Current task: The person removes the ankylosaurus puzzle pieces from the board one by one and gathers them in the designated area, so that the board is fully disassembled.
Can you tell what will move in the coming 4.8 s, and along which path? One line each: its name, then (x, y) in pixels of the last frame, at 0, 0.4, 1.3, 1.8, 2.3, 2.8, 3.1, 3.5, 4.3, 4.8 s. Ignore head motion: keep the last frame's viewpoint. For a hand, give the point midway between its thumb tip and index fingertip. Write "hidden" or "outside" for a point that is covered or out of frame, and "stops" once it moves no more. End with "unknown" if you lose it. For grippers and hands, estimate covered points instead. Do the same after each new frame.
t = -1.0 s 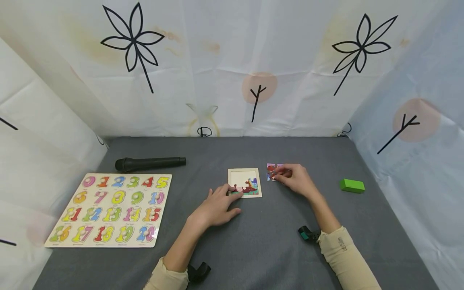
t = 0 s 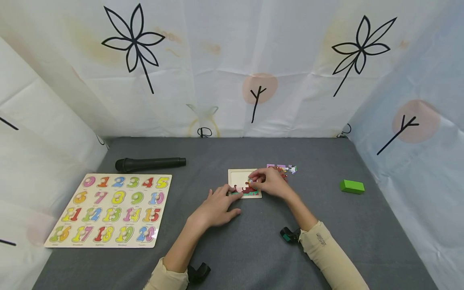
blue and purple edge puzzle piece: (253, 183) (253, 183) (254, 183) (260, 178) (291, 169) (297, 176) stops
left hand: (241, 203) (241, 204) (241, 203) (241, 204) (241, 204) (241, 203) (241, 203) (240, 204) (244, 211) (245, 213)
right hand: (249, 183) (248, 185) (250, 185) (257, 180) (285, 173) (295, 177) (294, 177) (293, 178) (256, 181) (236, 185)

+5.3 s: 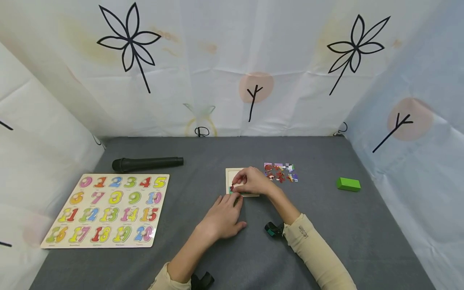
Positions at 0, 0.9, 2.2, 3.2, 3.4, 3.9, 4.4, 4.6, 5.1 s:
green corner puzzle piece with red and white patch: (234, 188) (235, 185) (268, 188) stops
right hand: (232, 188) (234, 182) (267, 186) (264, 187) (262, 187) (253, 187) (241, 186) (238, 187) (237, 189)

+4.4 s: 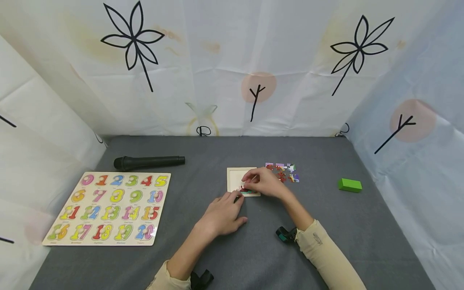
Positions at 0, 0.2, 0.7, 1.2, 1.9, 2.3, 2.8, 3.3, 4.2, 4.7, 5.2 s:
red and green edge puzzle piece: (244, 189) (244, 190) (243, 191) (242, 191) (243, 191) (248, 187) (268, 184) (281, 186) (282, 189) stops
left hand: (244, 210) (246, 211) (254, 215) (255, 214) (255, 214) (255, 215) (255, 214) (255, 215) (254, 212) stops
right hand: (242, 186) (239, 186) (238, 189) (238, 190) (239, 188) (246, 186) (265, 183) (279, 184) (279, 188) (274, 188) (260, 187)

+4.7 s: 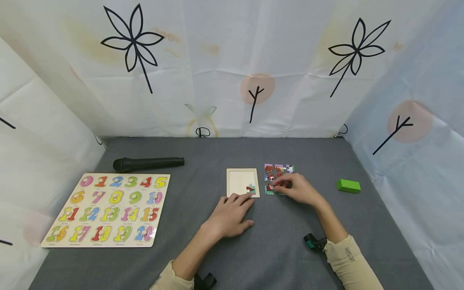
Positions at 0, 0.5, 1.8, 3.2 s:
left hand: (253, 212) (253, 211) (236, 199) unknown
right hand: (273, 189) (259, 188) (251, 189) unknown

